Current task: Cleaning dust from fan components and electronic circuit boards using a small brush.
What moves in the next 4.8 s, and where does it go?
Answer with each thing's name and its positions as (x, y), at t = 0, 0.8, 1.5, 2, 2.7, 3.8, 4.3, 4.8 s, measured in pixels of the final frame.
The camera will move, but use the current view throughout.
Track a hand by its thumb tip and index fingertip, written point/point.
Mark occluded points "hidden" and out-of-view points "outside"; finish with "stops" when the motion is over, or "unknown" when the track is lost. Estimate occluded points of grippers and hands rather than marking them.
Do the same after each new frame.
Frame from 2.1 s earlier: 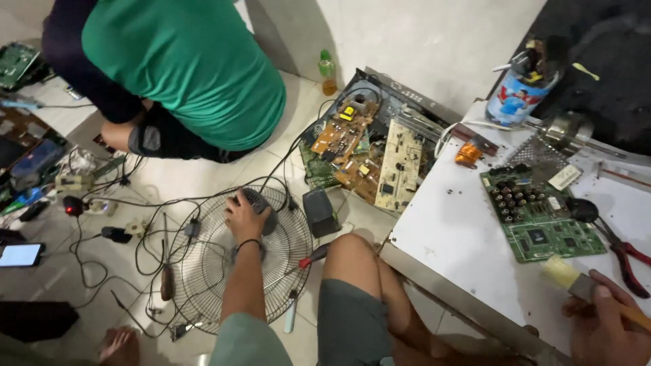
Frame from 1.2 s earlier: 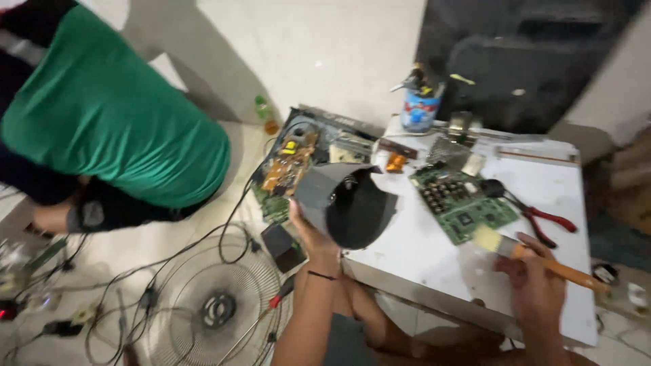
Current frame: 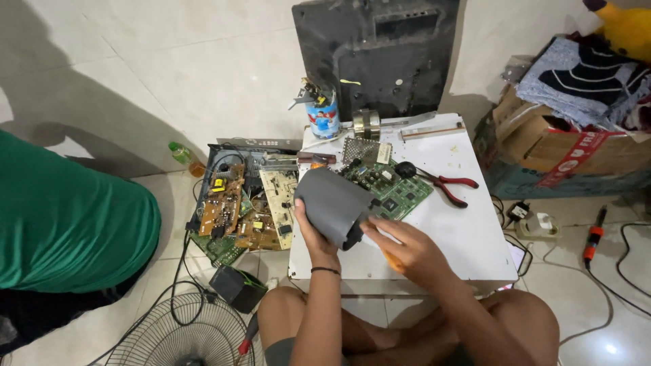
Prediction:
small brush with orange handle: (378, 242) (365, 225) (348, 237) (360, 225) (363, 225) (371, 227) (376, 225) (397, 223)
left hand: (289, 192)/(307, 197) (288, 187)/(302, 193) (293, 185)/(303, 193) (294, 187)/(304, 193) (296, 184)/(307, 189) (299, 196)/(308, 197) (303, 193)/(306, 184) (305, 197)/(311, 187)
right hand: (381, 237)/(365, 230) (358, 228)/(354, 214) (344, 240)/(336, 231) (361, 220)/(354, 229) (355, 221)/(361, 237) (368, 232)/(365, 226) (391, 242)/(376, 224) (407, 244)/(399, 224)

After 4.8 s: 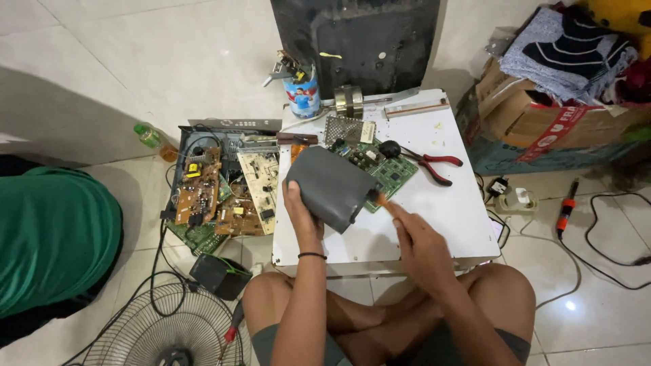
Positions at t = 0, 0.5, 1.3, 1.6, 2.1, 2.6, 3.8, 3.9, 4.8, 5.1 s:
small brush with orange handle: (387, 204) (376, 213) (374, 206) (367, 198) (348, 218) (350, 212) (347, 207) (353, 201) (361, 204) (345, 218)
left hand: (289, 180)/(295, 170) (293, 178)/(299, 168) (277, 173)/(300, 173) (284, 173)/(298, 172) (288, 174)/(295, 175) (291, 172)/(295, 172) (303, 173)/(297, 183) (304, 173)/(299, 184) (292, 177)/(303, 182) (283, 177)/(291, 176)
right hand: (397, 225)/(389, 205) (392, 232)/(379, 220) (380, 217)/(377, 201) (373, 211)/(373, 191) (346, 220)/(337, 219) (347, 219)/(342, 224) (345, 227)/(346, 226) (352, 217)/(353, 189) (352, 223)/(355, 224) (346, 222)/(346, 233)

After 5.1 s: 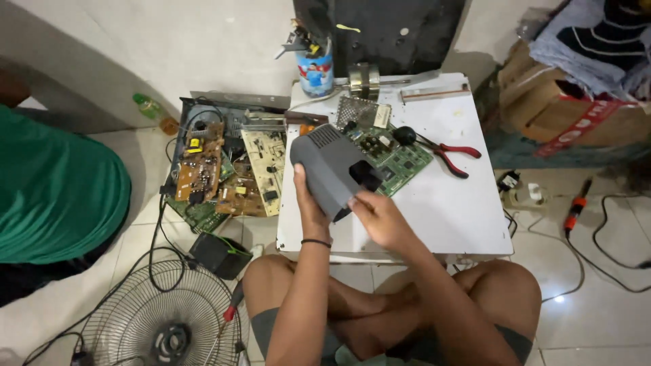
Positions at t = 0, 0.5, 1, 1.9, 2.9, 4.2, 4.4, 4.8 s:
gray plastic fan motor cover: (332, 170) (335, 168) (332, 165) (332, 165) (237, 176) (185, 215) (183, 215) (195, 211)
small brush with orange handle: (354, 202) (367, 205) (368, 209) (389, 196) (440, 189) (306, 217) (253, 165) (296, 129)
left hand: (294, 156)/(300, 155) (303, 157)/(291, 147) (304, 160)/(290, 146) (314, 163)/(284, 141) (231, 196)/(179, 187) (164, 222)/(129, 247) (162, 227)/(131, 250) (175, 216)/(143, 240)
right hand: (354, 206)/(354, 217) (380, 223)/(360, 205) (390, 230)/(369, 210) (407, 215)/(392, 199) (450, 193)/(444, 184) (296, 211)/(295, 213) (256, 167)/(249, 166) (301, 122)/(298, 115)

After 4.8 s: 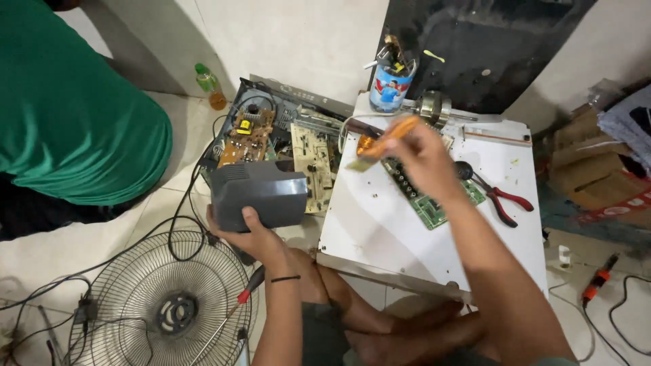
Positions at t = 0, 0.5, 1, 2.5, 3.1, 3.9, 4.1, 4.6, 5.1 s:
gray plastic fan motor cover: (258, 196) (300, 189) (309, 189) (320, 189) (396, 193) stops
small brush with orange handle: (382, 144) (388, 154) (406, 163) (408, 138) (431, 192) (424, 176) (431, 155) (424, 150) (441, 158)
left hand: (242, 196)/(203, 210) (285, 187)/(244, 196) (297, 190)/(250, 194) (315, 199)/(266, 194) (422, 225)/(368, 167) (424, 227)/(372, 167) stops
right hand: (390, 139)/(388, 132) (389, 155)/(385, 155) (401, 164)/(402, 164) (414, 135)/(414, 129) (439, 185)/(445, 178) (429, 170)/(429, 160) (440, 153)/(435, 144) (421, 148)/(421, 138) (436, 149)/(433, 142)

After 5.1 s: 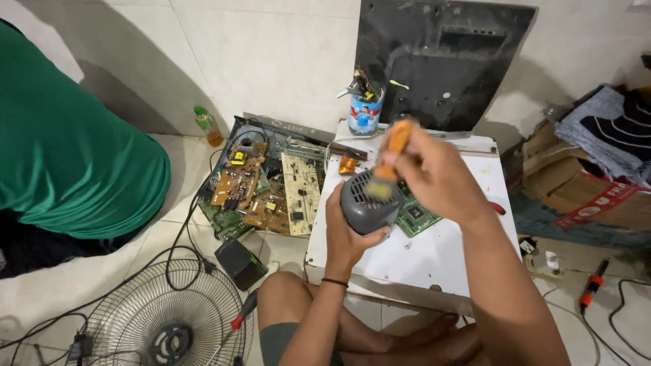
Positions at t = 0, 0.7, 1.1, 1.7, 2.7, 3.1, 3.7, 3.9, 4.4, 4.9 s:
small brush with orange handle: (390, 163) (396, 155) (423, 161) (435, 178) (424, 181) (428, 171) (460, 207) (450, 219) (431, 219) (439, 213)
left hand: (394, 233)/(346, 181) (398, 232)/(345, 181) (396, 231)/(344, 182) (395, 230)/(343, 182) (394, 231)/(341, 182) (393, 229)/(342, 180) (394, 233)/(343, 182) (393, 230)/(342, 181) (398, 236)/(346, 185) (380, 226)/(331, 189)
right hand: (384, 155)/(382, 150) (398, 150)/(394, 140) (434, 157)/(433, 145) (458, 164)/(462, 159) (423, 174)/(426, 169) (437, 164)/(439, 157) (460, 208)/(466, 203) (465, 219)/(467, 214) (448, 217)/(456, 215) (459, 210)/(464, 206)

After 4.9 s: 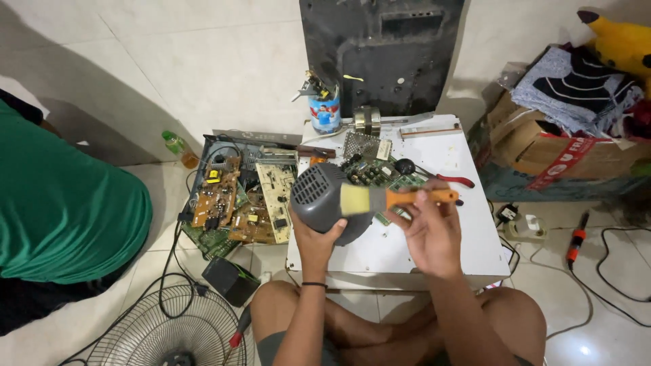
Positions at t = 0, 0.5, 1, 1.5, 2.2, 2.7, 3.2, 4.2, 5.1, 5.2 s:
gray plastic fan motor cover: (330, 203) (328, 205) (324, 206) (321, 205) (325, 204) (348, 206) stops
small brush with orange handle: (398, 198) (398, 190) (400, 177) (424, 201) (422, 184) (426, 203) (427, 196) (418, 172) (347, 166) (356, 155)
left hand: (350, 220)/(299, 192) (351, 226)/(299, 194) (338, 227)/(296, 203) (311, 220)/(290, 205) (334, 219)/(300, 197) (378, 235)/(322, 186) stops
right hand: (416, 193)/(420, 187) (420, 181)/(421, 175) (427, 164)/(423, 156) (441, 192)/(445, 189) (444, 174)/(445, 171) (430, 197)/(435, 191) (430, 189)/(431, 184) (426, 165)/(423, 159) (341, 163)/(342, 156) (356, 147)/(351, 139)

